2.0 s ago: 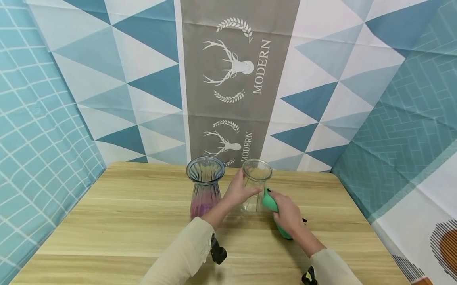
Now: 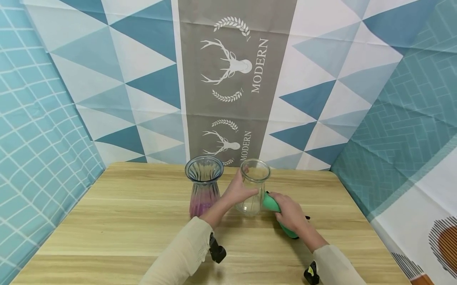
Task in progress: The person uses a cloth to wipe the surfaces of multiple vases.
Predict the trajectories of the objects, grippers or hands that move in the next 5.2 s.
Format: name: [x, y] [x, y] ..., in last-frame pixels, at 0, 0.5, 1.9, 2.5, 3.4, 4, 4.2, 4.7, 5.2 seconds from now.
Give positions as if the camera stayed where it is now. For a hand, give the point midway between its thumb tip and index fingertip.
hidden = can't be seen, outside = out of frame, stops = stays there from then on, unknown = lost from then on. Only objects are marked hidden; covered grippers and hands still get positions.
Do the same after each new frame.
green spray bottle: [281, 215] [278, 206] [280, 217] [277, 198] [278, 212] [280, 218] [283, 212] [279, 200] [277, 206]
right hand: [269, 203] [272, 192] [268, 206] [271, 184] [268, 199] [269, 206] [273, 198] [271, 185] [268, 191]

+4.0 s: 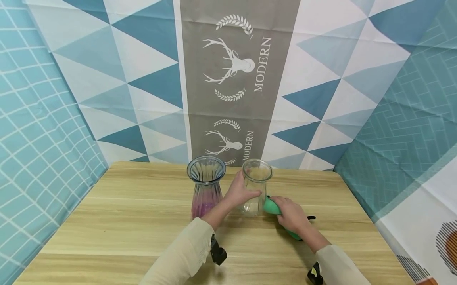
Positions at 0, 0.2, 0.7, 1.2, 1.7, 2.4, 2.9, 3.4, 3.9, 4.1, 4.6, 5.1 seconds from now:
green spray bottle: [283, 219] [285, 212] [281, 201] [279, 207] [282, 215] [280, 202] [280, 211] [281, 215] [281, 204] [279, 202] [278, 203] [280, 212]
right hand: [271, 207] [275, 198] [274, 185] [270, 191] [271, 202] [273, 187] [270, 197] [270, 202] [274, 190] [273, 187] [270, 187] [269, 198]

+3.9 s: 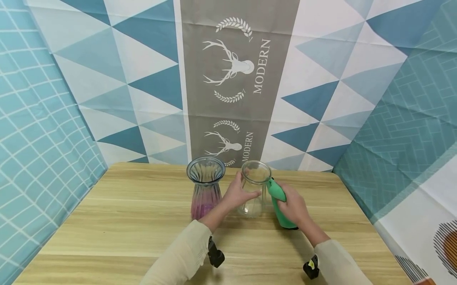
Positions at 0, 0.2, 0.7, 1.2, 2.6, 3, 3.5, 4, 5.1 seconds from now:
green spray bottle: [281, 205] [278, 203] [277, 204] [279, 213] [277, 206] [279, 212] [281, 218] [283, 207] [279, 210]
right hand: [274, 191] [272, 188] [269, 188] [269, 199] [270, 190] [269, 198] [268, 205] [274, 191] [270, 196]

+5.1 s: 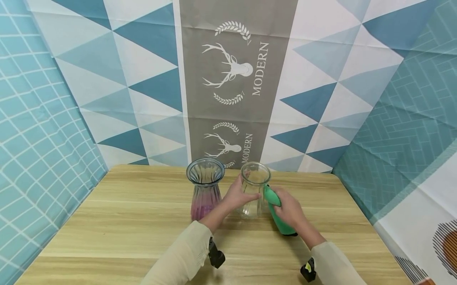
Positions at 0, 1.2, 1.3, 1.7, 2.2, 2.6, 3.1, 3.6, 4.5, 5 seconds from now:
right hand: [269, 197] [274, 189] [274, 188] [269, 190] [269, 203] [270, 199] [271, 187] [268, 192] [269, 205] [273, 195]

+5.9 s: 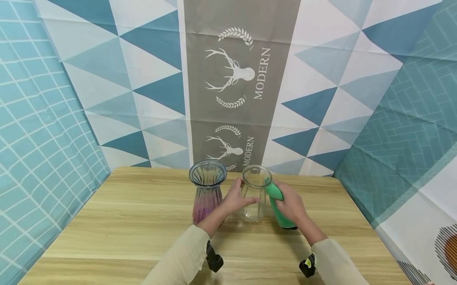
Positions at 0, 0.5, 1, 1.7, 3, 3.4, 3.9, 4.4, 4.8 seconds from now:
green spray bottle: [278, 206] [282, 216] [283, 214] [279, 209] [282, 210] [280, 206] [280, 213] [283, 221] [285, 213]
right hand: [271, 190] [270, 203] [273, 198] [269, 192] [273, 195] [271, 190] [269, 198] [270, 208] [275, 198]

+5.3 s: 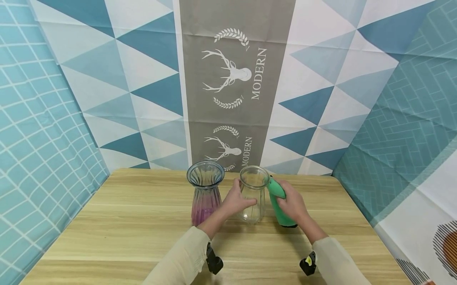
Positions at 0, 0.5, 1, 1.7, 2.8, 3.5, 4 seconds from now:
green spray bottle: [281, 203] [276, 205] [280, 216] [281, 207] [278, 213] [281, 210] [278, 204]
right hand: [271, 187] [267, 189] [268, 203] [271, 192] [267, 198] [270, 193] [268, 188]

